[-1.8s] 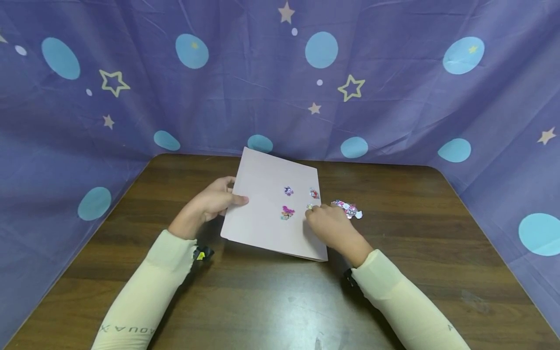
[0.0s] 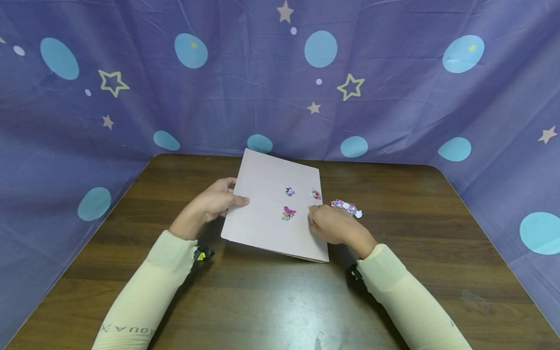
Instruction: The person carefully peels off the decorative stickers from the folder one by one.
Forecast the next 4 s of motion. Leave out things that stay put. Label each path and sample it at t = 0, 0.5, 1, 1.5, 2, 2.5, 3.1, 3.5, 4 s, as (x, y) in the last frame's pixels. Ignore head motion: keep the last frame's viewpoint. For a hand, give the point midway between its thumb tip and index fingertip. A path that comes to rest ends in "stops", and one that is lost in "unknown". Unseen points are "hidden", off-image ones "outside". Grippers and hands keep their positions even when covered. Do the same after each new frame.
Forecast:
blue-purple sticker: hidden (313, 223) (311, 224) (310, 221) (313, 217) (333, 204) (337, 216) stops
right hand: (308, 224) (317, 216) (313, 226) (313, 223) (315, 219) (332, 209) (337, 209) (323, 209) (286, 215)

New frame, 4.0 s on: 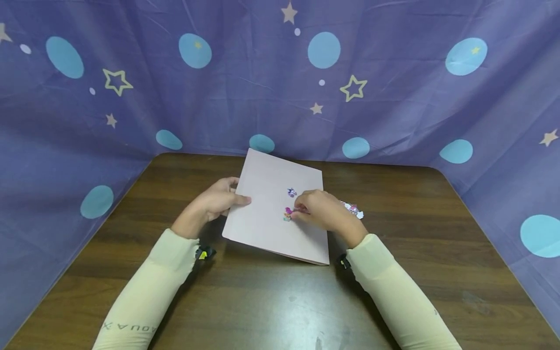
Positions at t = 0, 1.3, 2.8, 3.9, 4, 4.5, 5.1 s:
right hand: (288, 215) (283, 214) (349, 191) (319, 193) (312, 193) (290, 194) (287, 195)

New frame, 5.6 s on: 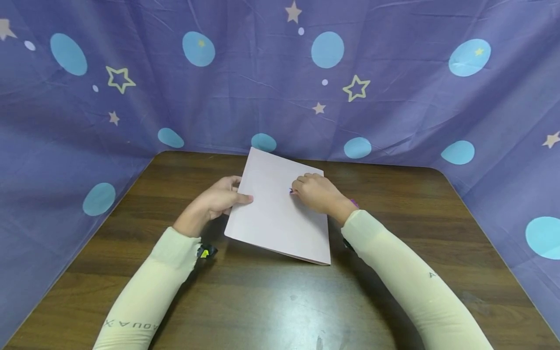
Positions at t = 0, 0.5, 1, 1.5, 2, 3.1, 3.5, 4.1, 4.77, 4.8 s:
right hand: (289, 192) (296, 188) (303, 182) (328, 183) (336, 197) (316, 207) (309, 211) (309, 211) (312, 207) (313, 207)

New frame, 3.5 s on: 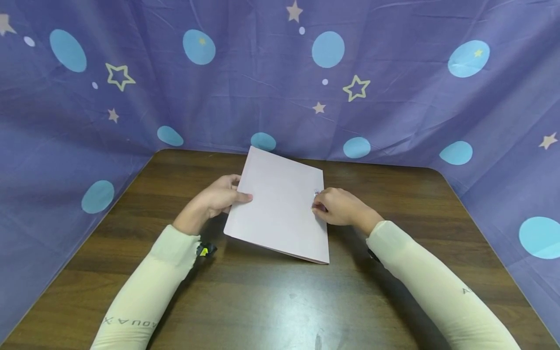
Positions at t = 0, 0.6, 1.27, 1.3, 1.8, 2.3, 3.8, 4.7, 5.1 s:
small yellow and white sticker: (314, 209) (312, 209) (314, 207) (314, 207) (317, 202) (334, 195) hidden hidden hidden
right hand: (309, 210) (309, 210) (312, 206) (312, 206) (317, 201) (336, 193) (323, 199) (315, 200) (316, 195)

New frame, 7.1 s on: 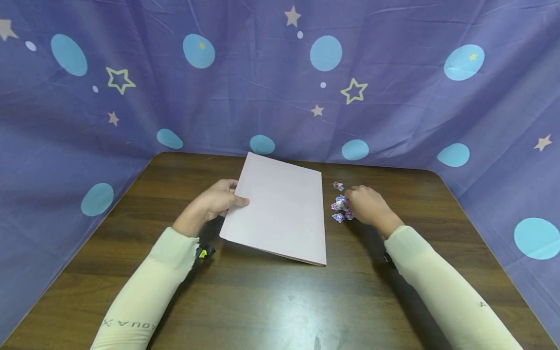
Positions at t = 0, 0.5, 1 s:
left hand: (241, 195) (237, 198) (235, 205)
right hand: (343, 203) (323, 207) (312, 211)

